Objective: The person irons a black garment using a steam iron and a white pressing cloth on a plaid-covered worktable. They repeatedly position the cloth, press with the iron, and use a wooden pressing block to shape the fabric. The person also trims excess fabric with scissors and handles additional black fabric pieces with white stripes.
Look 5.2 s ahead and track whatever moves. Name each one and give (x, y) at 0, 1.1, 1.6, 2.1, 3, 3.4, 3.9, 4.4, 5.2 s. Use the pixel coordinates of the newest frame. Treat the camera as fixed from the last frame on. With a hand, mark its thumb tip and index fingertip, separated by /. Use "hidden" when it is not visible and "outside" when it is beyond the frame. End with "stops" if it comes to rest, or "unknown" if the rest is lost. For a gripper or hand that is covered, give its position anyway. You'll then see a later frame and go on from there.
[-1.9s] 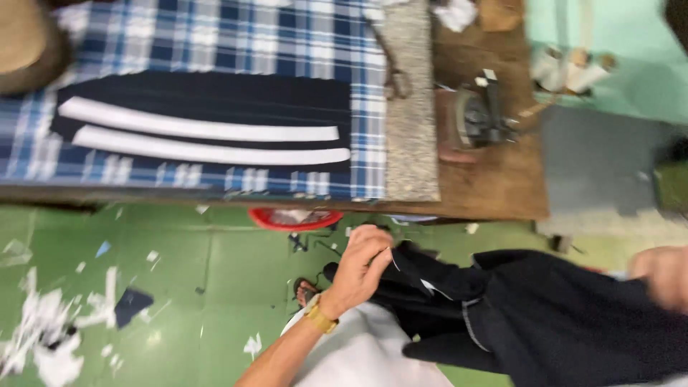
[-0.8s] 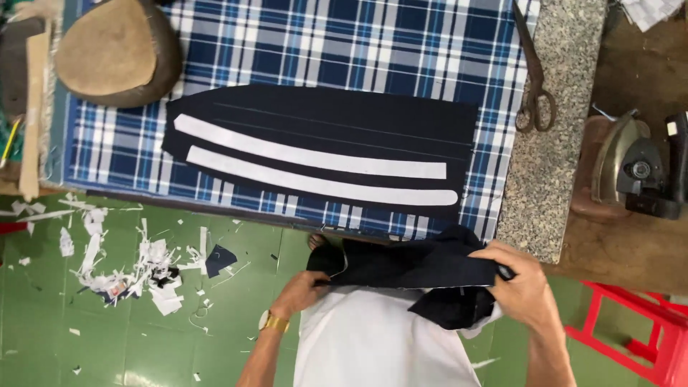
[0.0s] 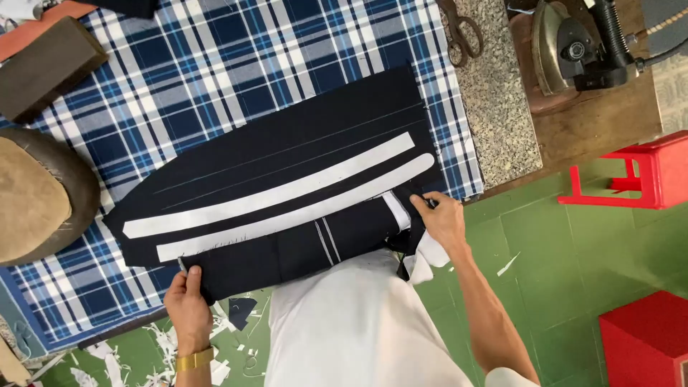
black trousers with white pocket linings: (312, 247) (326, 238) (332, 241) (369, 235) (350, 237) (347, 232) (348, 231) (333, 232) (332, 222)
blue tailor's chalk: hidden hidden hidden hidden (108, 193) (168, 256) (166, 260) (167, 108) (150, 100)
left hand: (195, 269)/(196, 291) (215, 261)/(212, 274) (102, 75)/(104, 90) outside (119, 196)/(117, 187) (176, 260)/(170, 252) (173, 262)/(169, 254) (164, 112)/(158, 101) (310, 196)/(289, 158)
right hand: (414, 197)/(423, 199) (415, 186)/(436, 184) (417, 186)/(435, 192) (423, 193)/(436, 204) (421, 183)/(433, 192) (421, 182)/(437, 186) (423, 182)/(440, 185) (418, 186)/(431, 188) (372, 161)/(376, 170)

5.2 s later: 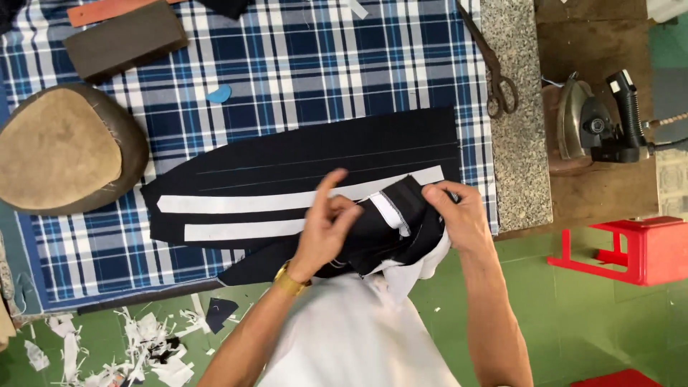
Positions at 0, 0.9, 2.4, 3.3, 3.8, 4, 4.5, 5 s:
black trousers with white pocket linings: (371, 236) (372, 243) (272, 267) (298, 284) (301, 238) (301, 237) (294, 235) (299, 239)
left hand: (354, 209)/(342, 171) (311, 239)/(318, 239) (100, 286)/(100, 319) (114, 275)/(120, 278) (185, 218)/(176, 237) (186, 218)/(176, 239) (181, 213)/(152, 236) (187, 215)/(163, 240)
right hand: (419, 188)/(420, 197) (444, 202)/(454, 188) (400, 220)/(394, 213) (450, 230)/(454, 215) (416, 214)/(412, 202) (416, 210)/(414, 199) (415, 208)/(414, 197) (339, 113)/(335, 111)

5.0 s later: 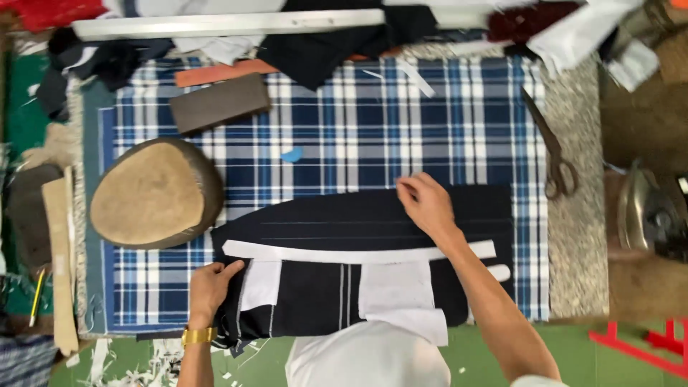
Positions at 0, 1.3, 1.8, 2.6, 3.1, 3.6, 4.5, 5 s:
black trousers with white pocket linings: (344, 298) (341, 291) (341, 291) (339, 294) (342, 298) (344, 327) (647, 326) outside
blue tailor's chalk: (291, 155) (488, 257) (482, 251) (430, 150) (422, 131) stops
left hand: (244, 262)/(221, 285) (242, 260)/(218, 282) (242, 261)/(218, 283) (241, 262)/(216, 285) (241, 262)/(226, 284) (226, 286)/(234, 291) outside (463, 318)/(458, 317)
right hand: (400, 187)/(396, 183) (489, 263)/(488, 251) (485, 257)/(483, 247) (433, 150)/(433, 145) (350, 280)/(341, 245) (356, 323)/(348, 296) unknown

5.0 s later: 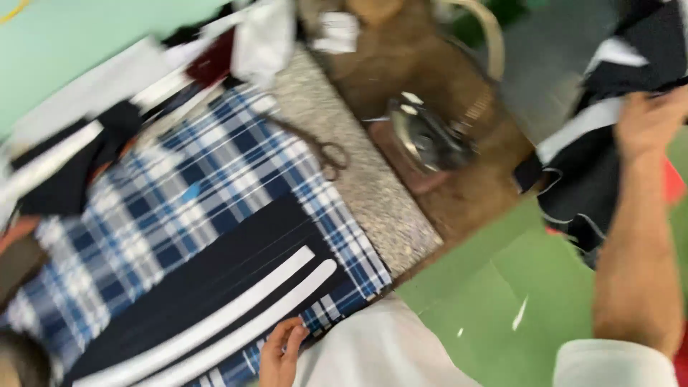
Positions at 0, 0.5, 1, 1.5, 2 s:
black trousers with white pocket linings: (602, 140) (559, 136) (505, 130) (436, 124) (436, 124)
rounded brown pressing ham: (19, 363) (19, 363) (19, 363) outside outside
left hand: (299, 325)/(303, 324) outside outside outside outside
right hand: (635, 91)/(642, 85) (389, 129)/(385, 129) (235, 246)/(231, 231) (303, 237)/(308, 221) (333, 170)/(323, 159)

